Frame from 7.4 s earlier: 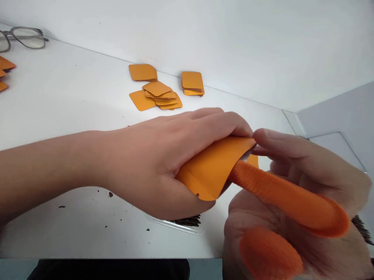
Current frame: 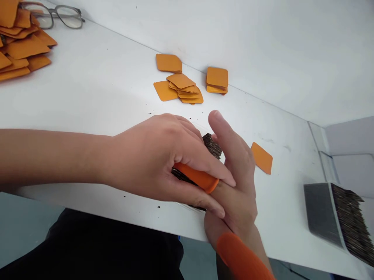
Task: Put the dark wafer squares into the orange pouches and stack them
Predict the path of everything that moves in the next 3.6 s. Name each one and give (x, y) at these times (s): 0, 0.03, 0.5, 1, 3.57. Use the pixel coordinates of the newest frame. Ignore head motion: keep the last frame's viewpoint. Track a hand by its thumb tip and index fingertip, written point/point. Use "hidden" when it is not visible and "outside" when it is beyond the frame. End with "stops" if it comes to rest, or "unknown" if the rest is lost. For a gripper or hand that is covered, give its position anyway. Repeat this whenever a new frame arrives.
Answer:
left hand: (224, 214)/(229, 194) (224, 213)/(230, 195) (222, 187)/(232, 175) (221, 185)/(233, 173) (221, 244)/(213, 190)
right hand: (204, 181)/(180, 154) (204, 181)/(180, 154) (233, 197)/(184, 160) (213, 187)/(182, 154) unknown

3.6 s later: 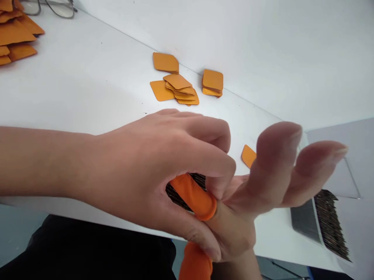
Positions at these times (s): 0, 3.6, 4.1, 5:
orange pouch: (161, 91) (161, 91) (161, 91) (160, 103)

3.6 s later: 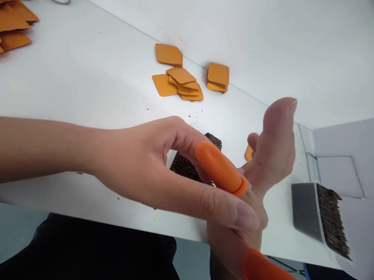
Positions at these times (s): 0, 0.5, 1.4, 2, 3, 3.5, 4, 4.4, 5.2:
orange pouch: (164, 86) (164, 86) (164, 99) (161, 92) (168, 86) hidden hidden hidden hidden

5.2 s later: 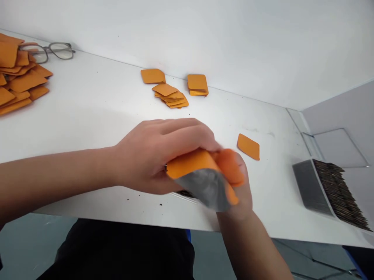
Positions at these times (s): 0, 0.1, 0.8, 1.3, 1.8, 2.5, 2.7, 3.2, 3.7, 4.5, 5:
orange pouch: (200, 173) (212, 153) (212, 156) (188, 154) (183, 148) (175, 150) (175, 163) (165, 148) (171, 151) stops
left hand: (207, 173)/(218, 160) (199, 153)/(214, 153) (192, 178)/(229, 142) (172, 161)/(186, 151) (170, 159)/(176, 145) (173, 154)/(175, 146) (181, 172)/(184, 152) (167, 152)/(165, 151) (163, 156)/(174, 147) (168, 165)/(182, 145) (169, 161)/(184, 139)
right hand: (232, 154)/(198, 168) (294, 155)/(200, 151) (183, 158)/(208, 163) (202, 195)/(203, 158) (169, 171)/(196, 154) (186, 169)/(184, 165) (185, 170)/(178, 165) (209, 193)/(182, 165) (185, 145)/(185, 149) (217, 155)/(214, 168) unknown

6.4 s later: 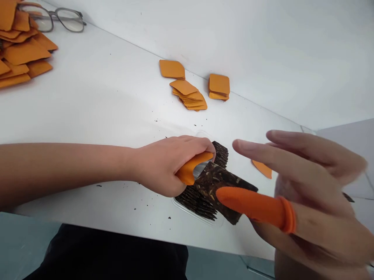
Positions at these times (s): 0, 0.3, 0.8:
orange pouch: (192, 167) (189, 171) (186, 155)
dark wafer square: (223, 191) (203, 178) (198, 159)
left hand: (183, 179)/(205, 166) (186, 177)/(212, 166) (189, 169)/(210, 145)
right hand: (247, 179)/(224, 193) (225, 167)/(216, 183) (204, 183)/(193, 150)

